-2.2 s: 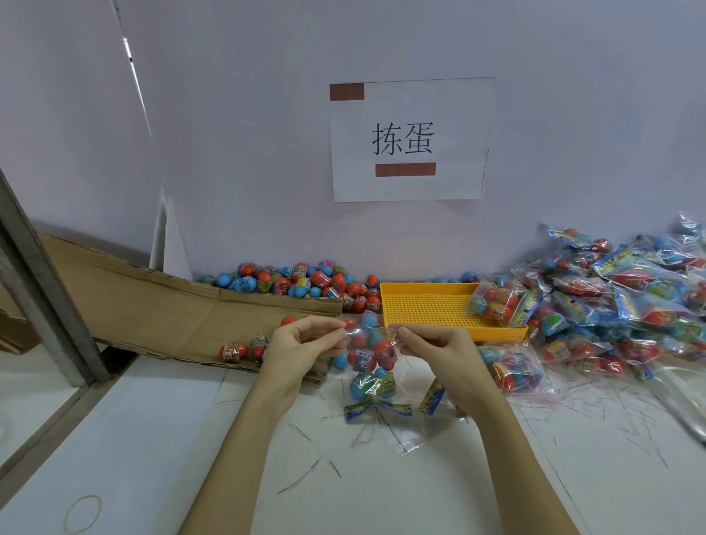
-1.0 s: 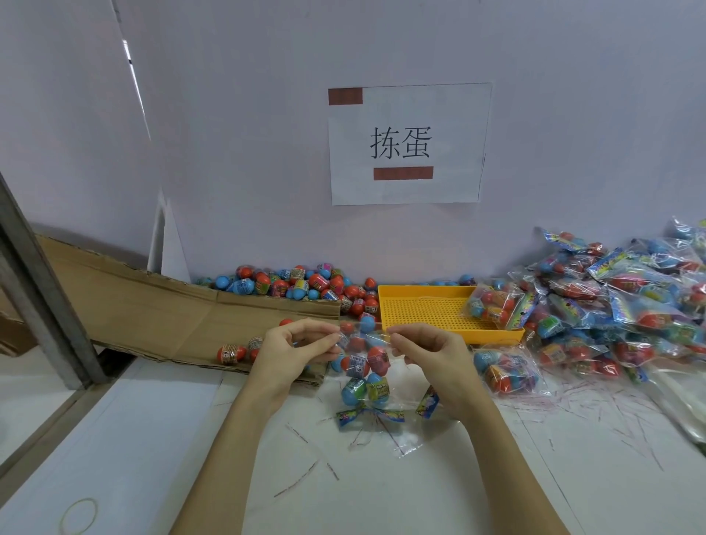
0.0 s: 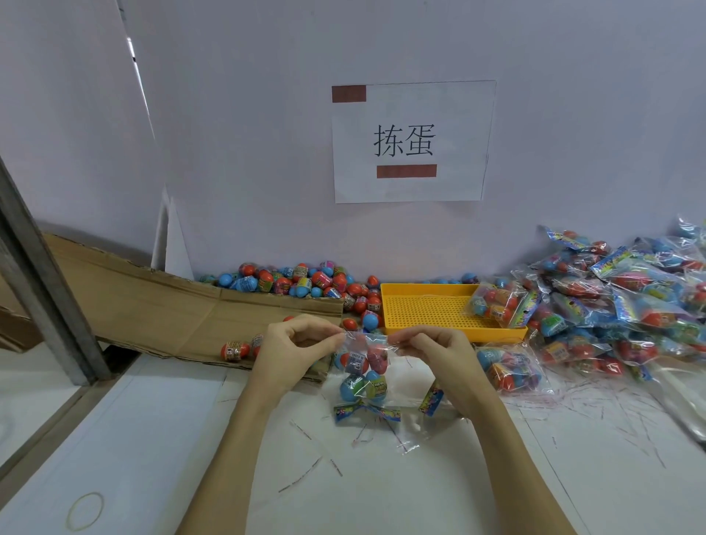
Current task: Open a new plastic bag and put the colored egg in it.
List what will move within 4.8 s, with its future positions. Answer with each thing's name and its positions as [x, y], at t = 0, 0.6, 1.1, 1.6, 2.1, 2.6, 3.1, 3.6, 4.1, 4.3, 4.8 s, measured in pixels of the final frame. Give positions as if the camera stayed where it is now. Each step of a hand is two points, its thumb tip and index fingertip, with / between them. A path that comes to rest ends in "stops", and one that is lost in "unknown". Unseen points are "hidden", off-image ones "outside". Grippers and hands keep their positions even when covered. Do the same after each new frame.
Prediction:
clear bag filled with colored eggs: [364, 376] [363, 388] [362, 351] [365, 346] [366, 350] [364, 357] [363, 354] [362, 358] [372, 338] [367, 364] [365, 346]
left hand: [339, 338]/[341, 330] [363, 331]/[367, 326] [338, 317]/[342, 313] [339, 309]/[347, 315] [340, 304]/[347, 318] [348, 318]/[349, 319] [340, 316]/[341, 312] [345, 317]/[347, 312] [358, 320]/[363, 318] [364, 332]/[368, 333] [351, 317]/[352, 316]
right hand: [409, 338]/[391, 337] [377, 340]/[376, 328] [378, 330]/[374, 333] [389, 317]/[379, 326] [386, 319]/[378, 332] [389, 313]/[376, 325] [390, 323]/[386, 336] [391, 317]/[384, 333] [409, 312]/[393, 315] [381, 318]/[370, 325] [394, 319]/[385, 323]

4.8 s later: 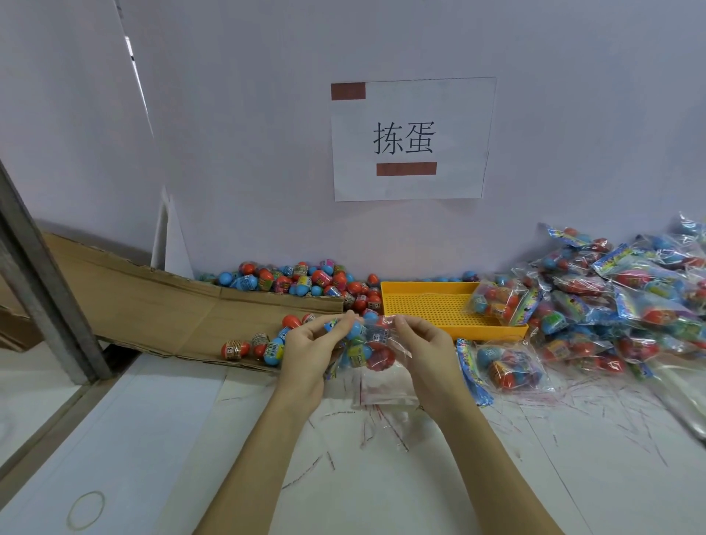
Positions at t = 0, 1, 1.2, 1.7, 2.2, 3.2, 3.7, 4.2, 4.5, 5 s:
clear bag filled with colored eggs: [365, 344] [368, 344] [362, 343] [381, 315] [372, 309] [371, 305] [365, 353] [347, 340] [353, 306] [347, 329]
left hand: [351, 315]/[352, 315] [350, 314]/[345, 335] [338, 311]/[341, 324] [393, 341]/[369, 320] [354, 326]/[343, 300] [356, 334]/[349, 304] [348, 310]/[350, 334] [322, 293]/[333, 310] [315, 299]/[334, 294] [333, 308]/[340, 313]
right hand: [394, 317]/[385, 322] [395, 315]/[386, 315] [388, 314]/[374, 321] [421, 314]/[405, 311] [400, 319]/[391, 313] [402, 309]/[387, 309] [385, 314]/[375, 325] [381, 314]/[372, 313] [372, 321]/[367, 319] [390, 334]/[389, 324]

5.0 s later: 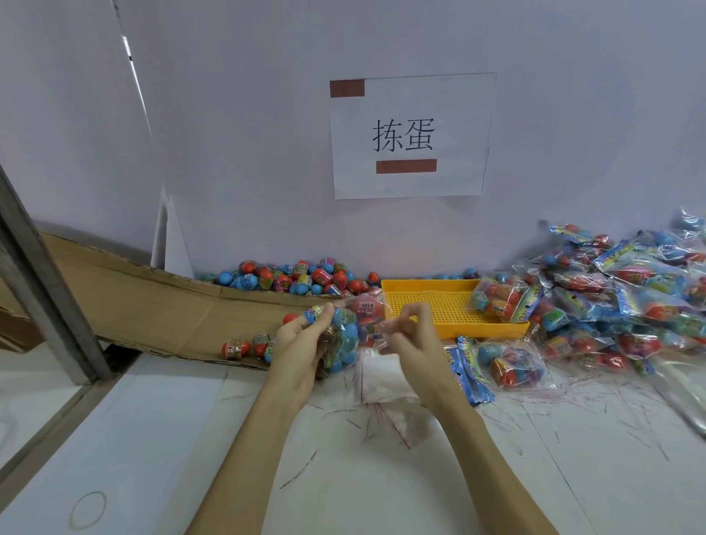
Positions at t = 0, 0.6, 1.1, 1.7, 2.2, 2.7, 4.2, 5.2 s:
clear bag filled with colored eggs: [347, 328] [344, 326] [359, 331] [358, 356] [350, 324] [345, 332] [350, 318] [649, 268]
left hand: [333, 306]/[341, 311] [325, 297]/[334, 298] [343, 304]/[347, 301] [352, 312]/[352, 309] [352, 309]/[354, 302] [337, 310]/[329, 307] [307, 288]/[338, 310] [398, 378]/[398, 370]
right hand: [391, 332]/[390, 322] [426, 297]/[398, 310] [397, 308]/[385, 313] [391, 306]/[377, 315] [398, 305]/[382, 316] [371, 327]/[370, 325] [368, 326]/[371, 306] [425, 314]/[411, 308]

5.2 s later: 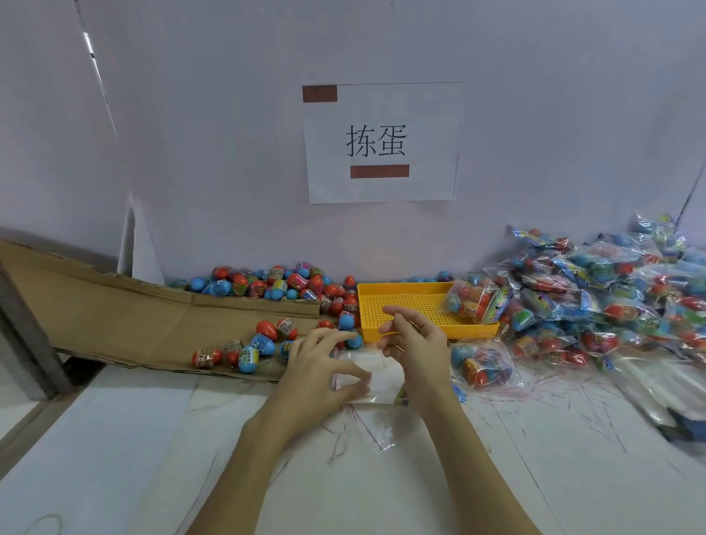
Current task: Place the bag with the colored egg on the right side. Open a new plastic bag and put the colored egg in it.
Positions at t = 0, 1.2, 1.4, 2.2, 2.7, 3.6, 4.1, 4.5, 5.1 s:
clear plastic bag with blue header: [375, 378] [335, 346] [338, 366] [348, 330] [339, 325] [344, 321] [278, 317] [273, 323] [326, 359]
blue toy egg with green wrapper: hidden hidden hidden hidden hidden hidden [309, 375] [311, 373] [359, 300]
left hand: [371, 382]/[372, 374] [321, 317]/[304, 301] [334, 320]/[324, 300] [349, 342]/[339, 314] [335, 328]/[323, 306] [359, 364]/[341, 289] [285, 307]/[274, 301] [274, 301]/[270, 311] [349, 354]/[340, 341]
right hand: [398, 317]/[384, 312] [375, 316]/[381, 294] [339, 325]/[328, 312] [390, 305]/[387, 313] [360, 326]/[350, 328] [350, 328]/[337, 315] [338, 332]/[324, 316] [305, 378]/[304, 346] [372, 305]/[368, 283]

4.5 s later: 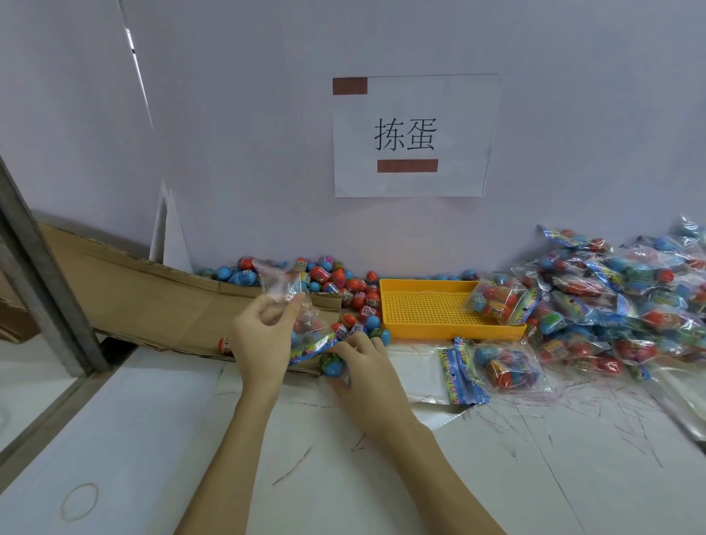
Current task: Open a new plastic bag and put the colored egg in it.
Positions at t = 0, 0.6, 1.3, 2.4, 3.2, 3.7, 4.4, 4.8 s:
clear plastic bag with blue header: [298, 314] [350, 352] [346, 350] [346, 367] [358, 346] [280, 307] [346, 319] [352, 336]
blue toy egg with green wrapper: [333, 365] [386, 295] [370, 308] [342, 343] [350, 347] [269, 315] [328, 328] [336, 339]
blue toy egg with green wrapper: hidden hidden hidden hidden hidden [346, 354] [410, 302] [379, 297]
left hand: [299, 293]/[294, 302] [372, 349]/[363, 335] [366, 336]/[358, 325] [368, 343]/[370, 312] [375, 348]/[369, 336] [276, 292]/[288, 309] [357, 327]/[346, 314] [362, 345]/[356, 321]
right hand: [327, 370]/[326, 339] [397, 301]/[394, 278] [374, 313]/[374, 296] [351, 327]/[341, 329] [370, 315]/[375, 314] [338, 359]/[330, 342] [399, 310]/[413, 291] [374, 310]/[380, 284]

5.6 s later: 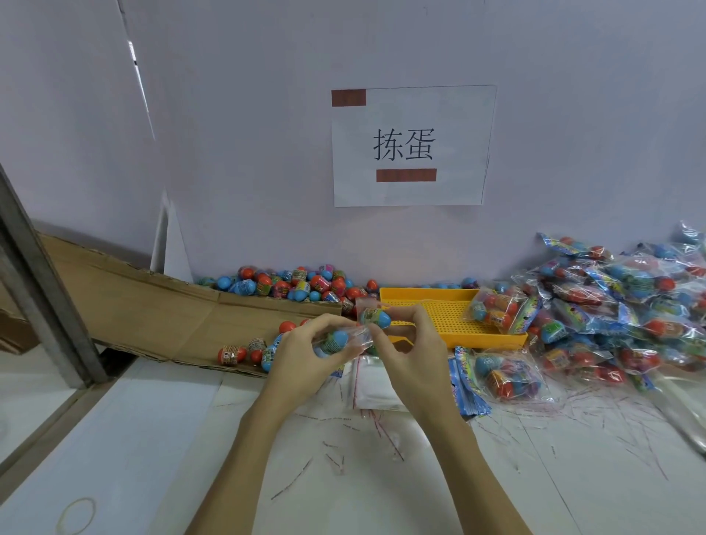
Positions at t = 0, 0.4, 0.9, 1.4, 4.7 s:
clear plastic bag with blue header: [347, 340] [344, 340] [344, 351] [340, 368] [341, 348]
blue toy egg with green wrapper: [377, 318] [380, 321] [369, 331] [362, 343] hidden
left hand: [363, 344]/[355, 321] [356, 341]/[356, 318] [361, 346]/[357, 326] [351, 329]/[356, 330] [363, 343]/[356, 350]
right hand: [370, 326]/[385, 314] [377, 331]/[376, 309] [368, 336]/[373, 322] [348, 348]/[353, 330] [334, 253]/[337, 237]

